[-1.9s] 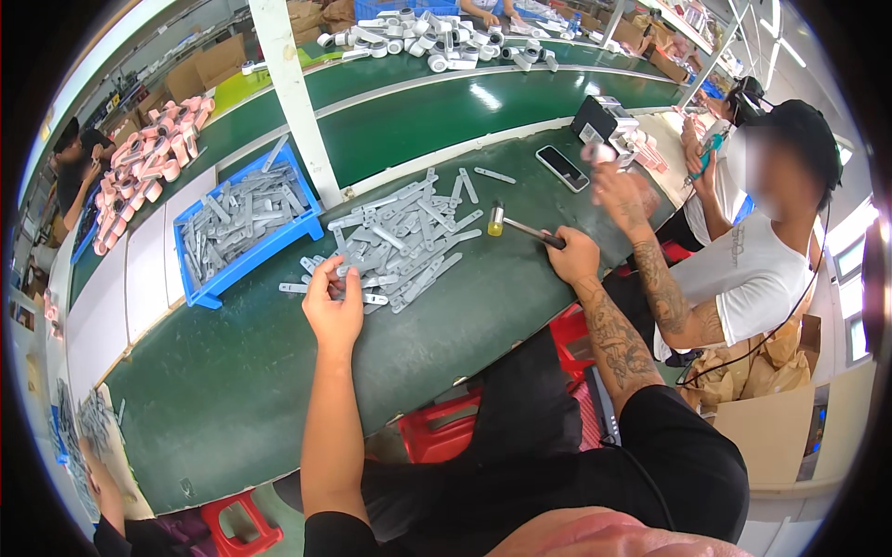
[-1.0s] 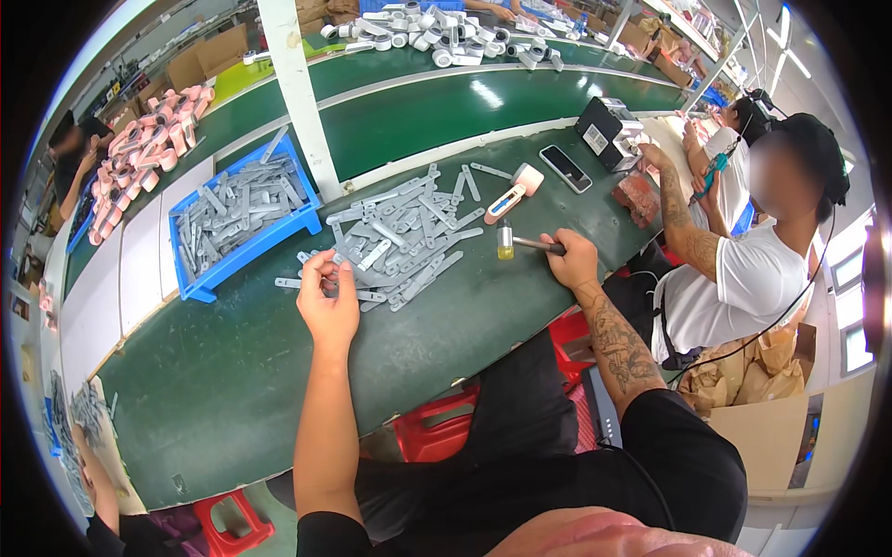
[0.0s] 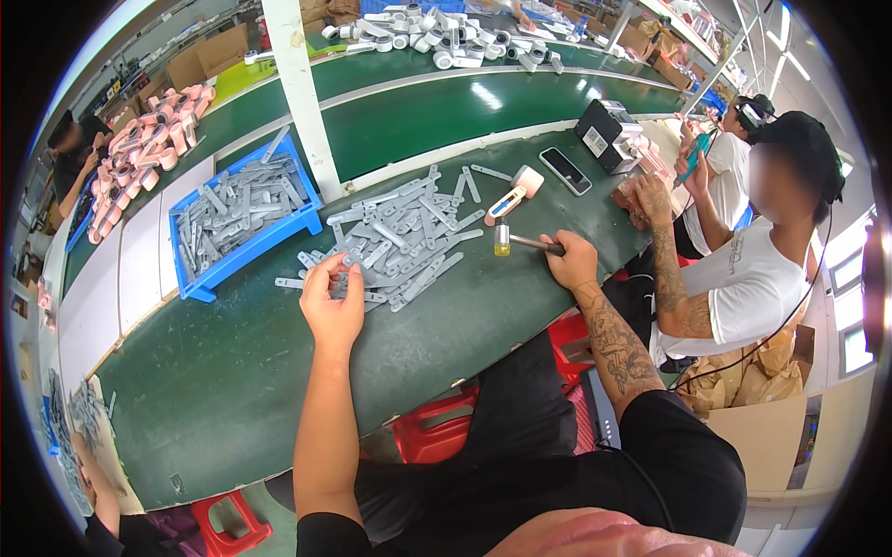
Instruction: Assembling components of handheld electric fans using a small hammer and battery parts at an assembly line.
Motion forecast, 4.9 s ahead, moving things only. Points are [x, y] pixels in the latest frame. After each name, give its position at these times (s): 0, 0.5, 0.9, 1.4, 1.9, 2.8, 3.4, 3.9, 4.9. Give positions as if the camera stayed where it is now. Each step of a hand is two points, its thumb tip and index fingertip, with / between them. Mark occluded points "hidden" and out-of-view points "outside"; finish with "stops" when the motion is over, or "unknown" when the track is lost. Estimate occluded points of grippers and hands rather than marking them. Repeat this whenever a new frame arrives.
small hammer with yellow tip: [528, 242] [528, 243] [535, 233] [505, 156] [522, 225] [430, 270] [491, 327] [498, 339] [525, 159]
pink handheld fan body: [516, 194] [516, 194] [516, 194] [513, 204] [509, 309] [445, 330] [449, 330] [448, 333] [463, 297]
gray plastic cover strip: [345, 263] [347, 263] [355, 255] [375, 258] [455, 328] [427, 344] [426, 346] [424, 348] [443, 311]
right hand: [541, 238]/[557, 247] [541, 238]/[558, 247] [545, 231]/[557, 232] [518, 183]/[523, 167] [520, 275]/[522, 260] [445, 312]/[461, 290] [530, 352]/[513, 325] [539, 358]/[523, 327] [529, 194]/[528, 177]

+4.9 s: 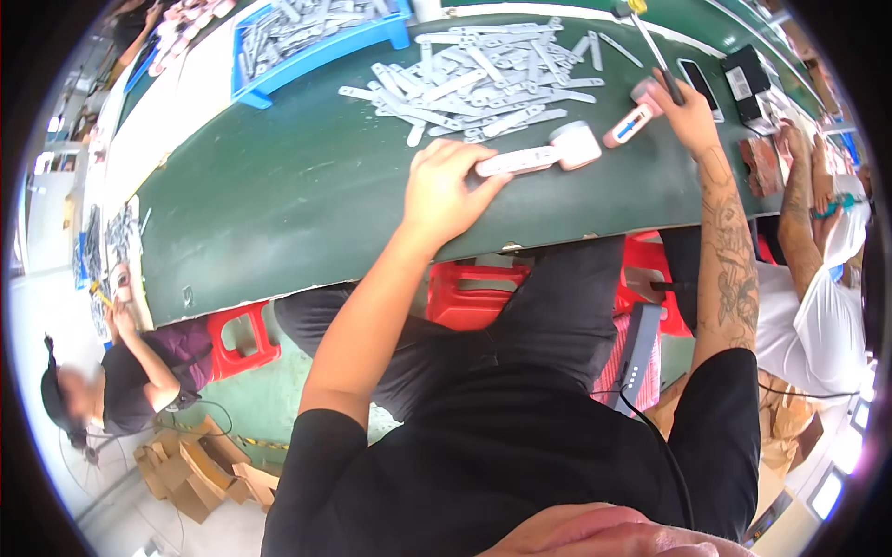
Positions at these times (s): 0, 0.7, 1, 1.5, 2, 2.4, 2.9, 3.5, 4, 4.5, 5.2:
small hammer with yellow tip: [655, 52] [581, 138] [573, 134] [567, 134] [550, 127] [548, 128] [594, 202] [602, 212] [547, 244] [546, 219] [606, 148]
pink handheld fan body: [546, 155] [536, 133] stops
pink handheld fan body: [637, 116] [544, 213] [532, 210] [527, 210] [520, 203] [519, 203] [522, 204] [524, 203] [522, 203] [519, 205] [548, 176]
gray plastic cover strip: hidden [434, 75] [320, 133] [166, 186] stops
gray plastic cover strip: hidden hidden hidden [437, 125] [495, 210] [496, 210] [493, 213] [497, 212] [477, 214] [487, 214] [524, 186]
left hand: [505, 178]/[490, 160] [438, 81]/[435, 79] [310, 130]/[305, 114] [422, 136]/[423, 122] [492, 211]/[500, 197] [504, 213]/[504, 202] [504, 213]/[500, 203] [506, 212]/[501, 205] [478, 234]/[467, 213] [480, 235]/[466, 203] [519, 214]/[494, 155]
right hand: [650, 87]/[653, 72] [566, 201]/[590, 174] [552, 196]/[575, 170] [548, 197]/[573, 167] [531, 195]/[564, 166] [528, 195]/[561, 164] [603, 252]/[602, 211] [610, 276]/[606, 230] [590, 281]/[573, 237] [574, 273]/[557, 226] [624, 221]/[630, 170]

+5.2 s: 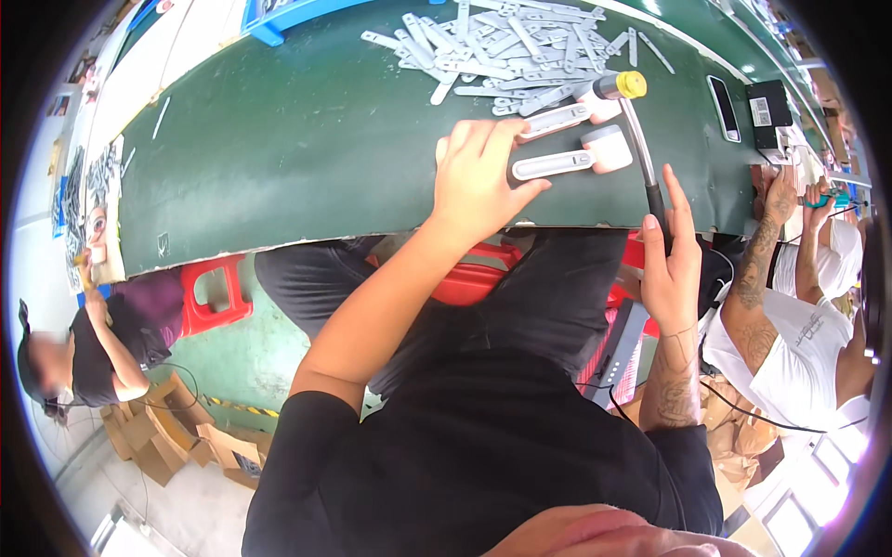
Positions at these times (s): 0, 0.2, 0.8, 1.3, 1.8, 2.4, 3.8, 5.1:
small hammer with yellow tip: [641, 145] [640, 155] [594, 173] [585, 171] [664, 160] [642, 158] [660, 176] [674, 71]
pink handheld fan body: [574, 114] [573, 112] [570, 123] [570, 121] [577, 121] [258, 90] hidden hidden
pink handheld fan body: [578, 159] [583, 149] [578, 152] [573, 152] [574, 148] [260, 121] [231, 101] hidden
pink handheld fan body: hidden hidden [665, 100] [665, 100] [665, 100] [665, 100] [665, 100] [642, 109]
gray plastic cover strip: [552, 121] [554, 120] [535, 139] [532, 135] [567, 127] hidden hidden hidden
gray plastic cover strip: [551, 164] [555, 151] [545, 157] [542, 155] [551, 150] [250, 138] hidden hidden
gray plastic cover strip: hidden hidden hidden hidden hidden hidden [539, 83] [558, 160]
left hand: [539, 191]/[526, 126] [552, 169]/[539, 107] [552, 173]/[535, 111] [555, 170]/[520, 77] [549, 167]/[549, 114] [271, 134]/[238, 122] [570, 87]/[571, 74] [592, 159]/[602, 144]
right hand: [647, 220]/[660, 172] [651, 223]/[663, 179] [619, 231]/[617, 191] [610, 230]/[609, 186] [682, 179]/[685, 180] [672, 176]/[676, 190] [680, 181]/[686, 196] [679, 101]/[680, 93]

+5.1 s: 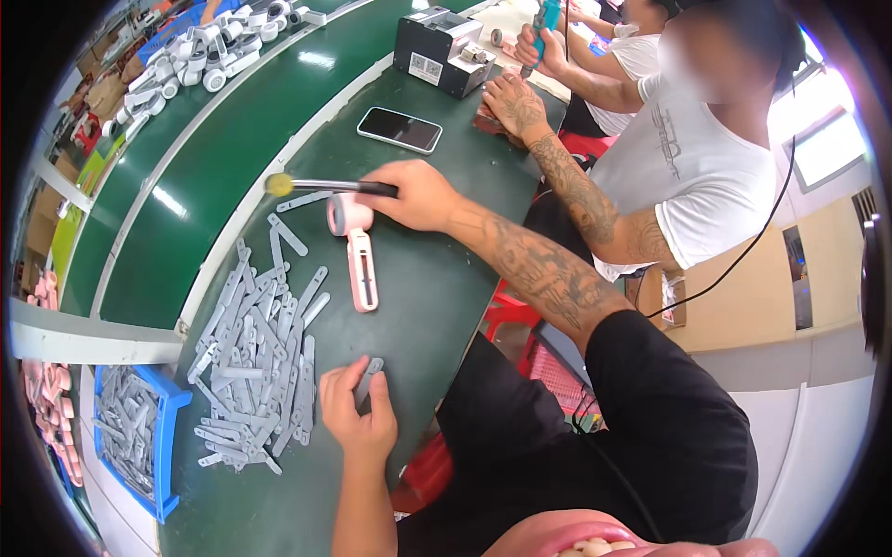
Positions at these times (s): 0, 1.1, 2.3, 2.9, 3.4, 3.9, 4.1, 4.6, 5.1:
small hammer with yellow tip: [332, 185] [351, 338] [461, 358] [446, 326] [297, 169] [439, 219] [429, 237] [361, 336] [354, 340]
pink handheld fan body: [358, 245] [423, 374] [397, 391] [399, 389] [362, 371] [350, 341] stops
pink handheld fan body: hidden [341, 358] [341, 358] [341, 358] [341, 231] [441, 328] [430, 348] [394, 418] [387, 430]
gray plastic cover strip: [368, 380] [356, 409] [388, 423] [388, 424] [352, 402] [338, 373] stops
gray plastic cover strip: hidden hidden hidden hidden hidden hidden [276, 214] [340, 423] [385, 427]
left hand: [376, 375]/[366, 360] [348, 400]/[333, 387] [397, 405]/[389, 407] [396, 416]/[373, 407] [358, 411]/[346, 403] [280, 243]/[263, 244] [284, 218]/[266, 226] [341, 422]/[333, 402] [383, 433]/[379, 429]
right hand: [364, 202]/[358, 189] [402, 349]/[420, 313] [516, 373]/[484, 357] [487, 349]/[463, 312] [337, 189]/[329, 173] [449, 292]/[450, 261] [438, 317]/[445, 282] [397, 394]/[398, 352] [386, 402]/[389, 358]

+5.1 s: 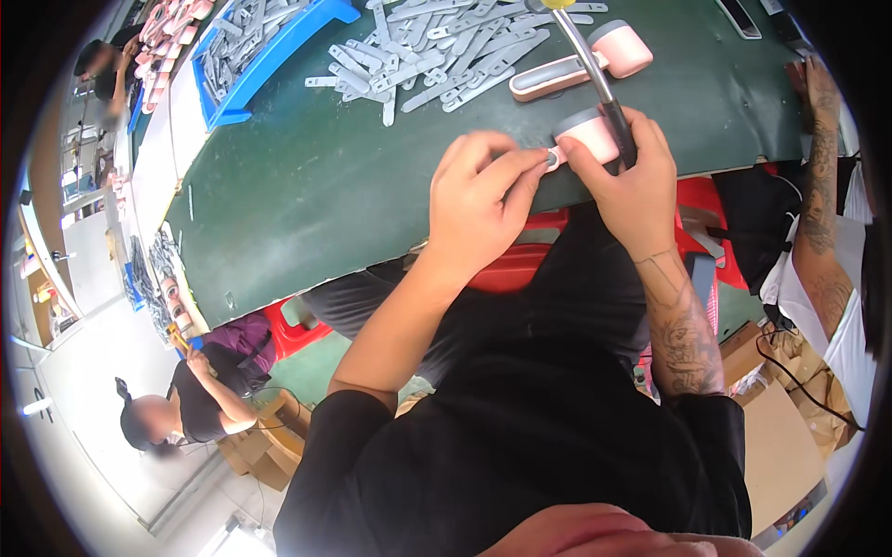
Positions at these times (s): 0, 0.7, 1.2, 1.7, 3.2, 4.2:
small hammer with yellow tip: [591, 67] [634, 181] [623, 193] [659, 170] [662, 159] outside
pink handheld fan body: [588, 64] [588, 64] [588, 64] [588, 64] [539, 82] [537, 70]
pink handheld fan body: [557, 155] [550, 156] [546, 162] [569, 148] [550, 112] [544, 100]
gray plastic cover strip: [549, 77] [549, 77] [549, 77] [549, 77] [509, 97] [505, 86]
gray plastic cover strip: [544, 162] [522, 167] [512, 174] [538, 158] [508, 123] [506, 113]
left hand: [534, 168]/[537, 157] [539, 167]/[530, 162] [533, 184]/[510, 154] [518, 182]/[500, 160] [509, 142]/[483, 69] [511, 130]/[484, 70]
right hand: [569, 142]/[604, 114] [669, 251]/[660, 196] [652, 250]/[647, 201] [680, 242]/[677, 186] [647, 176]/[661, 177] [675, 17]/[684, 14]

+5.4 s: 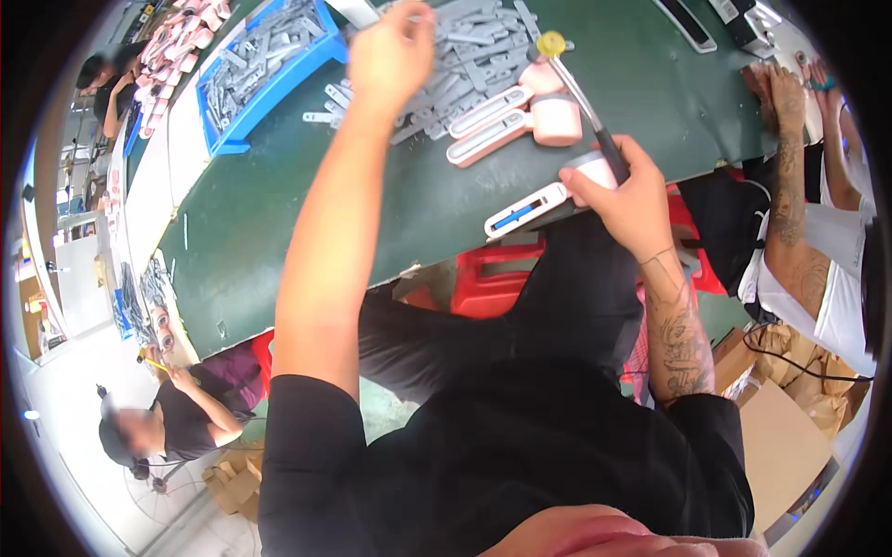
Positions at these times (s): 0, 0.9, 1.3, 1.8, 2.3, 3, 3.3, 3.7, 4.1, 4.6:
small hammer with yellow tip: [583, 102] [586, 104] [600, 209] [605, 215] [663, 171] [598, 126] [600, 115] [597, 162] [581, 175] [541, 198]
pink handheld fan body: [556, 195] [559, 189] [556, 189] [559, 189] [558, 179] [549, 156] [545, 151] stops
gray plastic cover strip: [486, 111] [486, 111] [486, 111] [486, 111] [486, 111] [504, 118] [499, 122] [502, 116] stops
gray plastic cover strip: [488, 138] [488, 138] [488, 138] [488, 138] [488, 138] [505, 143] [505, 147] [506, 140] [502, 138] [503, 134]
gray plastic cover strip: [420, 24] [544, 197] [528, 202] [530, 204] [523, 188] [515, 163] [519, 163] [519, 157] [514, 158] [526, 149]
left hand: [433, 22]/[435, 19] [540, 201]/[542, 189] [539, 202]/[529, 199] [540, 201]/[531, 196] [518, 217]/[492, 175] [521, 179]/[505, 98] [531, 181]/[472, 94] [520, 171]/[485, 93] [528, 169]/[485, 89] [534, 166]/[476, 79]
right hand: [571, 175]/[596, 160] [563, 170]/[594, 152] [645, 255]/[635, 212] [644, 266]/[634, 219] [638, 238]/[659, 186] [566, 188]/[606, 166] [590, 192]/[619, 154] [623, 242]/[611, 189] [618, 243]/[607, 193] [596, 252]/[576, 201]

